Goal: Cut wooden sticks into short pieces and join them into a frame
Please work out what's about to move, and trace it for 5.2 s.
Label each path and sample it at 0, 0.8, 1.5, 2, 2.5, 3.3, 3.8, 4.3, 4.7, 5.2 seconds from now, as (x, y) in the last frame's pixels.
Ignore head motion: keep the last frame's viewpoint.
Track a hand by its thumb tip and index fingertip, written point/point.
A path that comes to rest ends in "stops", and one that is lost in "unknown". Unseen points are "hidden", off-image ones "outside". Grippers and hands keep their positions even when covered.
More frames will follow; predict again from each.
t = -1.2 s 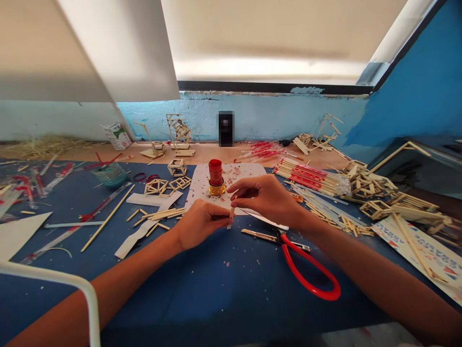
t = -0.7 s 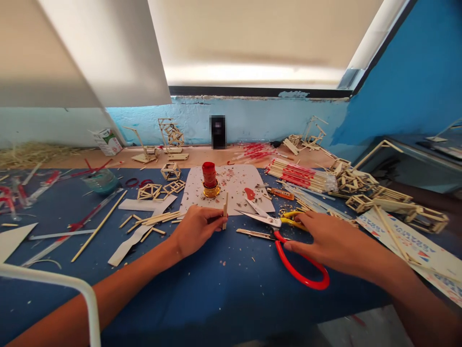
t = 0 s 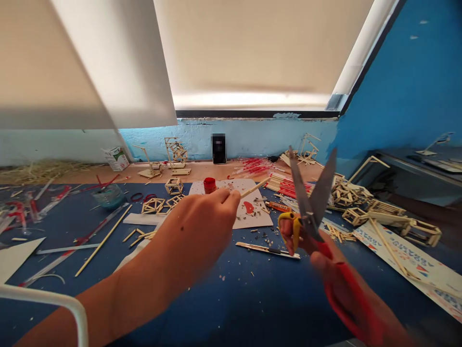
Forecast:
red and yellow scissors: (312, 231) (274, 239) (300, 215) (295, 216) (297, 220) (288, 230) (275, 221) (271, 229) (278, 229) (278, 230)
short wooden stick: hidden hidden hidden hidden hidden (183, 193) (225, 204) (229, 208) (244, 201) (251, 199)
medium wooden stick: (254, 189) (259, 196) (281, 178) (277, 181) (270, 186) (256, 201) (241, 203) (245, 204) (253, 199) (257, 198)
small black block: hidden hidden hidden hidden (159, 238) (143, 237) (135, 236) stops
left hand: (219, 208)/(228, 218) (215, 223)/(232, 225) unknown
right hand: (306, 253)/(287, 235) (259, 247)/(261, 238) (280, 215)/(280, 223) (277, 218)/(276, 223) (275, 220)/(275, 223) (268, 232)/(269, 234) (264, 226)/(275, 227) (264, 239)/(267, 237) (261, 238)/(260, 231) (266, 242)/(265, 234)

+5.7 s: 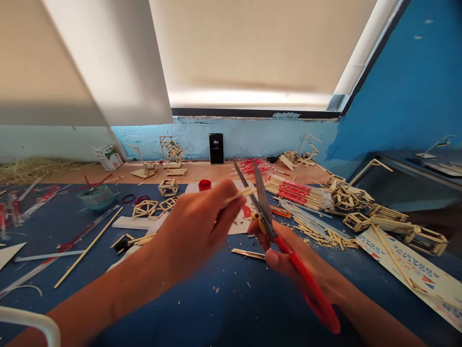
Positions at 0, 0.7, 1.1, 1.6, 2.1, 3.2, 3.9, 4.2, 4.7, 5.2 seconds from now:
red and yellow scissors: (274, 237) (286, 232) stops
short wooden stick: (235, 198) (234, 208) (236, 216) (244, 219) (241, 217) (226, 229) (231, 235) (230, 233) (220, 231) (147, 232)
medium wooden stick: (245, 195) (251, 208) (256, 216) (253, 218) (247, 216) (231, 228) (239, 234) (237, 232) (225, 231) hidden
left hand: (236, 197)/(226, 209) (236, 210)/(235, 218) (242, 220)/(243, 222) (242, 226)/(242, 225) (241, 222)/(236, 224) (235, 229)/(226, 247) (234, 237)/(241, 245) (232, 235)/(239, 242) (218, 233)/(223, 238) (151, 236)/(152, 234)
right hand: (262, 252)/(253, 235) (283, 239)/(287, 231) (290, 219)/(284, 215) (264, 223)/(254, 228) (256, 217)/(248, 223) (265, 216)/(272, 228) (284, 190)/(282, 190) (285, 193)/(284, 196) (292, 193)/(289, 195) (289, 195)/(292, 197)

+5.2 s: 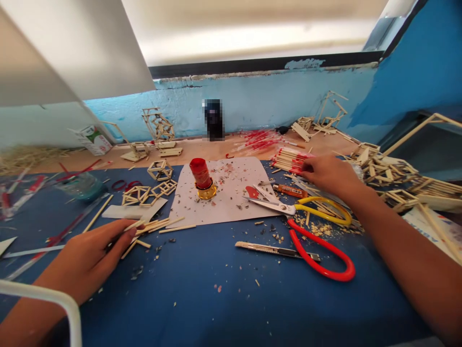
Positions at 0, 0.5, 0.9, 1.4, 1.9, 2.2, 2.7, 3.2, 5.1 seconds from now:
short wooden stick: (133, 226) (127, 224) (146, 226) (140, 244) (129, 242) (117, 246) (136, 257) (129, 243) (209, 240)
bunch of cut wooden sticks: (156, 227) (156, 227) (156, 227) (162, 235) (157, 244) (154, 246) (162, 246) (164, 247) hidden
left hand: (136, 231)/(141, 226) (137, 229)/(137, 234) (158, 228)/(162, 229) (139, 244)/(164, 232) (132, 241)/(148, 234) (129, 245)/(134, 247) (147, 255)/(156, 255) (133, 243)/(149, 234) (199, 245)/(207, 246)
right hand: (303, 172)/(306, 174) (303, 160)/(304, 162) (231, 244)/(234, 245) (181, 237)/(182, 233) (182, 240)/(174, 237) (181, 240)/(175, 239) (181, 240)/(168, 239) (183, 243)/(173, 241) unknown

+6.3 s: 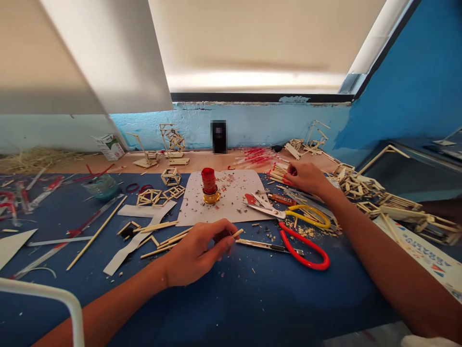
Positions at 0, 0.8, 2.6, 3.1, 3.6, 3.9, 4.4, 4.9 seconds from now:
short wooden stick: (236, 234) hidden (218, 210) (208, 228) (215, 218) (219, 217) (225, 223) (226, 229)
long wooden chopstick: hidden (256, 180) hidden (284, 171) (239, 166) (234, 175) (241, 179) (236, 194)
left hand: (236, 239)/(237, 246) (242, 217)/(239, 241) (221, 212)/(229, 222) (219, 207)/(227, 211) (221, 207)/(220, 207) (225, 208)/(225, 210) (230, 218)/(231, 221) (231, 220)/(234, 223)
right hand: (287, 175)/(288, 176) (254, 169)/(254, 178) unknown

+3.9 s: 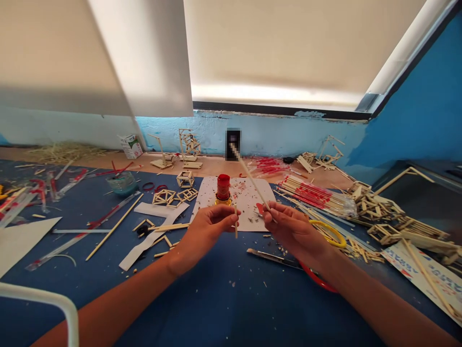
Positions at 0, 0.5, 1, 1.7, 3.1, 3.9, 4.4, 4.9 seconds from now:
red and yellow scissors: (312, 237) (312, 237) (312, 237) (312, 237) (312, 237) (312, 237) (302, 236) (309, 232)
short wooden stick: (236, 224) (239, 230) (240, 236) (239, 235) (241, 233) (241, 231) (241, 230) (243, 224)
long wooden chopstick: (253, 183) (261, 188) (252, 202) (248, 203) (246, 200) (248, 200) (248, 201) (249, 195)
left hand: (243, 215)/(241, 216) (246, 225)/(245, 229) (246, 228)/(247, 231) (245, 230)/(246, 229) (244, 231)/(244, 232) (247, 230)/(245, 232) (247, 229)/(244, 232) (246, 226)/(244, 234)
right hand: (270, 210)/(264, 206) (268, 218)/(263, 217) (247, 232)/(246, 233) (244, 232)/(244, 240) (244, 233)/(241, 240) (243, 234)/(243, 241) (300, 237)/(307, 229) (306, 242)/(309, 224)

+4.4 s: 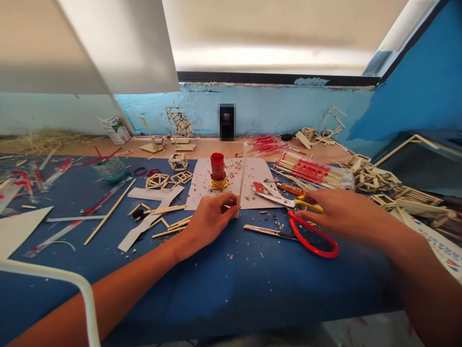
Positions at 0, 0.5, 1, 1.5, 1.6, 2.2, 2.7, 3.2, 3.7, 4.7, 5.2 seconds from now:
red and yellow scissors: (297, 209) (303, 205) (365, 219) (315, 224) (314, 221) (307, 218) (319, 232) (318, 232) (296, 217) (305, 207) (305, 207)
short wooden stick: (236, 208) (237, 202) hidden hidden hidden hidden hidden hidden hidden (263, 243) (265, 241)
long wooden chopstick: (242, 179) (243, 173) (328, 124) (364, 154) (364, 157) (362, 157) (390, 160) (369, 165) (257, 164) (275, 227) (271, 227)
left hand: (242, 207)/(240, 210) (241, 203)/(239, 211) (251, 168)/(261, 170) (246, 191)/(265, 179) (247, 193)/(267, 176) (266, 183)/(274, 171) (291, 190)/(297, 184) (289, 189)/(294, 186) (240, 166)/(234, 172) (255, 235)/(266, 230) (258, 237)/(266, 225)
right hand: (295, 211)/(302, 203) (301, 215)/(305, 198) (351, 236)/(313, 212) (297, 247)/(293, 207) (292, 242)/(283, 210) (278, 218)/(283, 221) (293, 243)/(287, 212) (298, 245)/(292, 209) (292, 227)/(297, 207) (289, 232)/(280, 232) (282, 229)/(275, 227)

